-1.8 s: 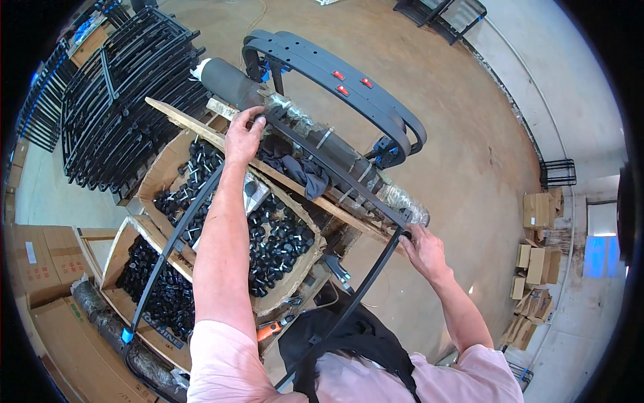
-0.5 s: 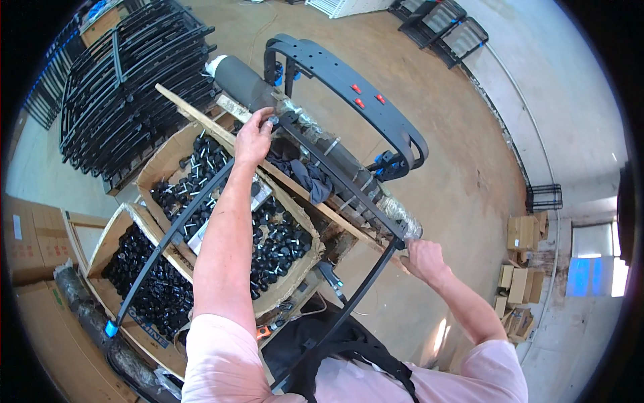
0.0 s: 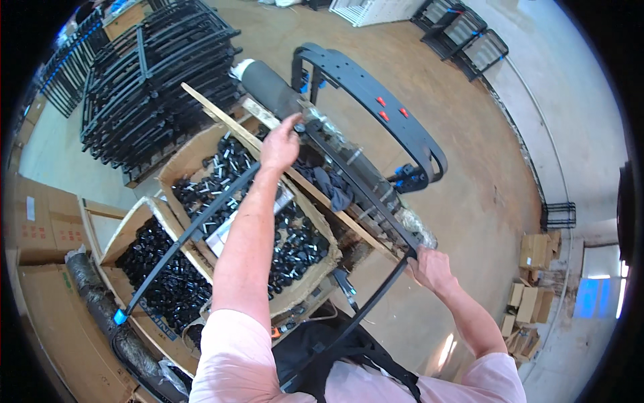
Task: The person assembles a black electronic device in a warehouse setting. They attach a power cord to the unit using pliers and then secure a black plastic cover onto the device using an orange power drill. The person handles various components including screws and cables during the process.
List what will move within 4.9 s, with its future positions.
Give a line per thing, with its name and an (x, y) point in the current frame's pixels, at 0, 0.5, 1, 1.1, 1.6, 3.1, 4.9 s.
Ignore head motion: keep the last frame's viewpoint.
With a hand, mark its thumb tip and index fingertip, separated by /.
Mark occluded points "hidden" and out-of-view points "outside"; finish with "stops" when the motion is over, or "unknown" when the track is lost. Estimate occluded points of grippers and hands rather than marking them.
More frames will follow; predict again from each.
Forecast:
black knob screw: hidden hidden hidden hidden hidden (234, 294) (289, 377)
black knob screw: hidden hidden hidden hidden hidden (235, 287) (169, 234)
left hand: (302, 133)/(299, 115) (242, 113)/(222, 106) (284, 122)/(263, 130) (308, 129)/(288, 134) (228, 153)/(227, 150) (227, 289)/(234, 288) (297, 379)/(285, 370)
right hand: (411, 258)/(422, 259) (409, 255)/(419, 264) (409, 256)/(421, 259) (410, 256)/(422, 258) (412, 257)/(423, 253) (245, 295)/(234, 274) (171, 242)/(171, 230)

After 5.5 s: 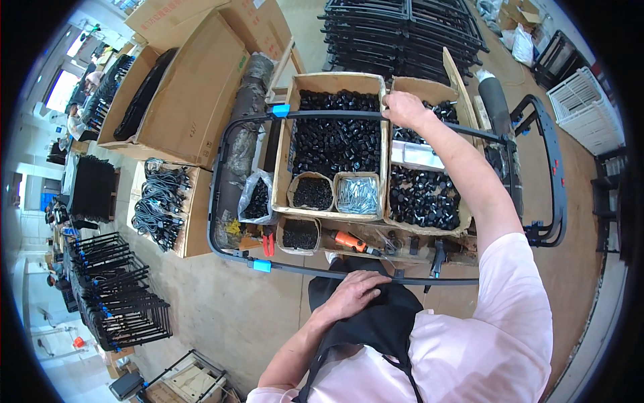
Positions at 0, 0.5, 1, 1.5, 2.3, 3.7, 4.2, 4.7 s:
left hand: (378, 294)/(387, 279) (379, 290)/(386, 280) (381, 284)/(387, 277) (386, 284)/(387, 270) (389, 284)/(394, 271) (383, 286)/(392, 278) (390, 286)/(394, 268) (385, 282)/(392, 274)
right hand: (387, 113)/(390, 107) (389, 107)/(396, 110) (383, 102)/(393, 103) (389, 113)/(397, 107) (384, 120)/(396, 110) (398, 115)/(400, 112) (406, 114)/(404, 110) (399, 116)/(397, 106)

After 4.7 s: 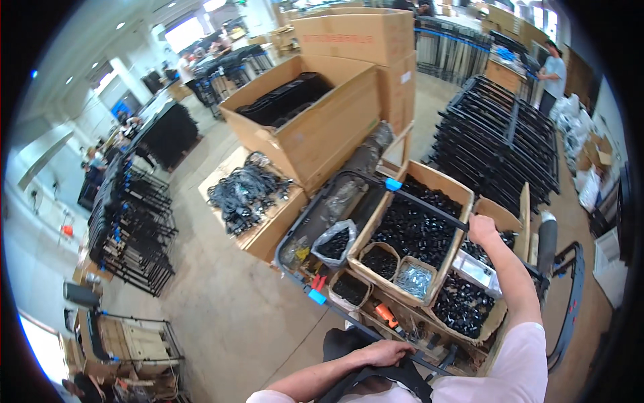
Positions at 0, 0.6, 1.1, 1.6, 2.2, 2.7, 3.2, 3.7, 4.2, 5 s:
black tubular metal frame: (418, 282) (418, 282) (411, 274) (411, 275) (420, 278) (412, 275) (413, 275) (411, 275) stops
black power cord: hidden hidden hidden (260, 176) (226, 152) (252, 172) (347, 284) (350, 290) (352, 288) (349, 312)
left hand: (405, 356)/(412, 353) (395, 330)/(405, 301) (258, 194)/(259, 195) (266, 174)/(262, 179) (222, 143)/(224, 141) (252, 175)/(262, 170) (340, 290)/(341, 295) (342, 295)/(341, 296) (341, 293)/(346, 299) (342, 304)/(334, 315)
right hand: (473, 229)/(474, 221) (467, 233)/(472, 231) (410, 352)/(414, 350) (411, 363)/(424, 363) (424, 367)/(433, 359) (420, 367)/(423, 364) (416, 368)/(422, 363) (408, 367)/(417, 360) (388, 318)/(390, 326) (457, 275)/(450, 270)

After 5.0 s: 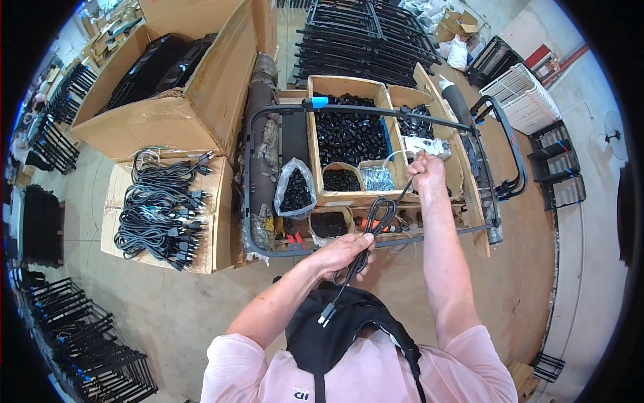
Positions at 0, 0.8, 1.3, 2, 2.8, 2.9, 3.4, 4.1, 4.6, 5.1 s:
black power cord: (368, 240) (373, 279) (370, 291) (318, 289) (302, 279) (301, 279) (299, 279) (287, 277) stops
left hand: (372, 235)/(370, 251) (355, 298)/(348, 294) (320, 290)/(320, 274) (300, 272)/(306, 270) (288, 259)/(297, 261) (289, 259)/(298, 261) (287, 258)/(295, 263) (292, 293)/(293, 288) (282, 290)/(288, 297) (285, 296)/(293, 298)
right hand: (425, 152)/(419, 151) (435, 159)/(418, 157) (386, 296)/(365, 301) (333, 298)/(327, 297) (313, 287)/(309, 287) (312, 287)/(308, 287) (306, 287)/(304, 289) (288, 273)/(282, 278) (296, 238)/(305, 237) (285, 234)/(286, 241)

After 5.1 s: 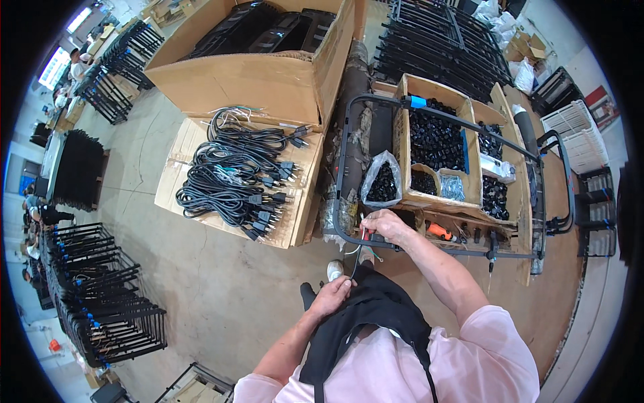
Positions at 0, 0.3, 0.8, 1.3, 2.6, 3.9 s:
black power cord: (356, 262) (356, 255) (362, 225) (353, 220) (360, 228) (360, 241)
left hand: (349, 283)/(355, 287) (347, 280)/(351, 278) (352, 252)/(356, 253) (355, 251)/(359, 252) (359, 250)/(364, 252) (359, 249)/(362, 253)
right hand: (363, 223)/(361, 229) (375, 203)/(371, 211) (385, 164)/(383, 159) (351, 189)/(356, 194) (384, 172)/(385, 167) (393, 270)/(390, 267)

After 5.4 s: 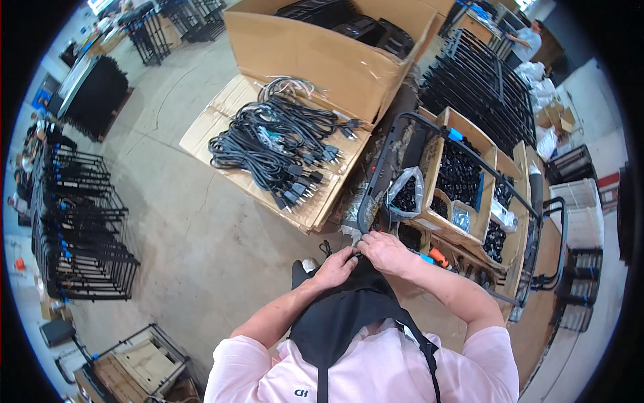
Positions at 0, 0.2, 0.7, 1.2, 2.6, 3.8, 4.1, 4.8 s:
black power cord: (355, 253) (359, 256) (354, 251) (356, 250) (364, 258) (365, 250) (361, 243) (378, 212)
small black cord clip: (359, 248) (366, 252) (358, 251) (358, 251) (359, 266) (369, 261) (368, 261) (378, 250)
red-handled pliers: (376, 233) (376, 233) (376, 233) hidden (375, 277) (381, 285) (381, 286) (377, 277)
left hand: (356, 261)/(357, 253) (356, 261)/(359, 257) (355, 257)/(357, 257) (354, 256)/(356, 259) (359, 265)/(362, 269) (364, 257)/(365, 263) (365, 250)/(363, 260) (381, 220)/(370, 212)
right hand: (367, 255)/(363, 246) (372, 257)/(370, 248) (367, 256)/(362, 248) (366, 256)/(362, 251) (368, 287)/(375, 279) (371, 303)/(386, 274) (369, 301)/(386, 272) (365, 294)/(381, 265)

